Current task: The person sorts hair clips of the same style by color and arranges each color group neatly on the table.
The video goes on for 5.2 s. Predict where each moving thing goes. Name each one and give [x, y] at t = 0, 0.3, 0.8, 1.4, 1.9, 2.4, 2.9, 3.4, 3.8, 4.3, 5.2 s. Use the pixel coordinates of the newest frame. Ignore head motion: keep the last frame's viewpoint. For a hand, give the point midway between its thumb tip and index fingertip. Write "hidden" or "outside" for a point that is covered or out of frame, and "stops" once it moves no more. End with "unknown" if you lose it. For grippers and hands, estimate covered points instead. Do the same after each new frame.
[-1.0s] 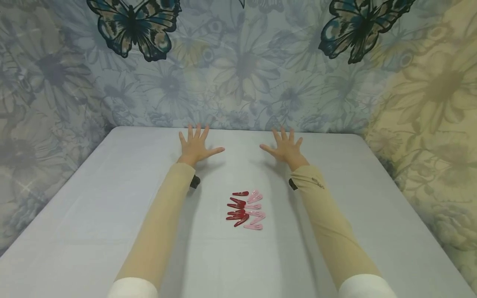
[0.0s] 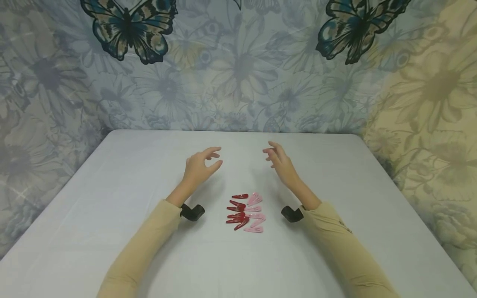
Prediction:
red snap hair clip: [240, 196] [240, 196] [240, 196] [241, 195] [239, 191] [233, 189] [226, 187] [201, 172] [176, 160] [169, 158] [169, 159]
left hand: [227, 155] [235, 170] [242, 184] [249, 196] [247, 194] [240, 192] [233, 187] [208, 171] [184, 160] [174, 159] [174, 160]
right hand: [274, 143] [269, 160] [257, 187] [251, 207] [249, 208] [249, 205] [249, 205] [248, 205] [248, 205] [248, 206] [251, 200]

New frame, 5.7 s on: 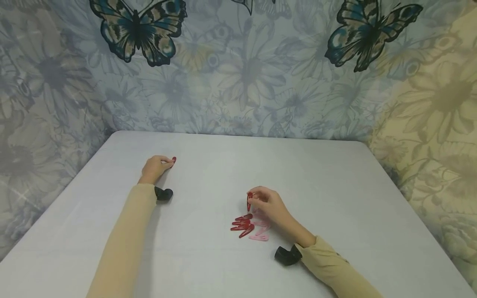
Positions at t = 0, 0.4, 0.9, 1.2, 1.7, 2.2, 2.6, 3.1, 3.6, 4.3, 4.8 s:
red snap hair clip: [249, 202] [247, 199] [238, 186] [229, 171] [215, 159] [199, 157] [194, 158] [186, 160] stops
right hand: [255, 200] [254, 199] [245, 185] [235, 170] [222, 158] [206, 156] [201, 158] [193, 161] [190, 163] [191, 161] [201, 151]

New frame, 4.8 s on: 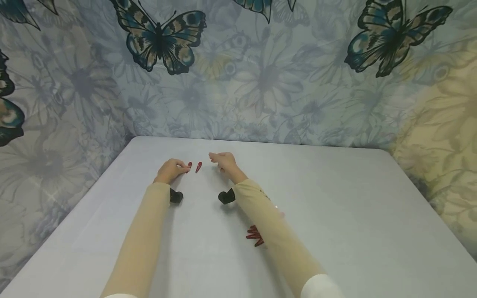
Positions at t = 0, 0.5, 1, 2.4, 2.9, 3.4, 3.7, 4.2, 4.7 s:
red snap hair clip: [253, 227] [253, 227] [253, 227] [259, 219] [256, 202] [244, 187] [239, 184] [226, 173] [215, 169]
right hand: [216, 156] [233, 168] [261, 202] [268, 222] [265, 205] [249, 188] [246, 184] [232, 173] [222, 169]

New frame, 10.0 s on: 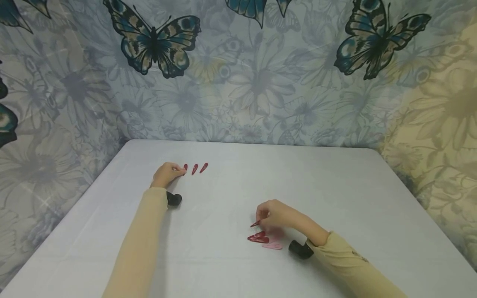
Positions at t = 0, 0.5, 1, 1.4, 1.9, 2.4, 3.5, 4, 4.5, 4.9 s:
red snap hair clip: [257, 223] [250, 204] [245, 186] [234, 182] [226, 174] [216, 171] [214, 168] stops
right hand: [267, 226] [260, 204] [252, 187] [243, 183] [235, 174] [225, 172] [223, 169] [224, 166] [240, 161] [252, 179]

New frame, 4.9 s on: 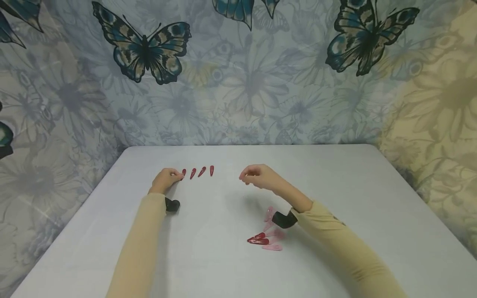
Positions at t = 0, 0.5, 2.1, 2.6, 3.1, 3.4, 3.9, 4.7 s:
red snap hair clip: [257, 238] [257, 238] [257, 225] [248, 202] [240, 182] [233, 176] [219, 171] hidden

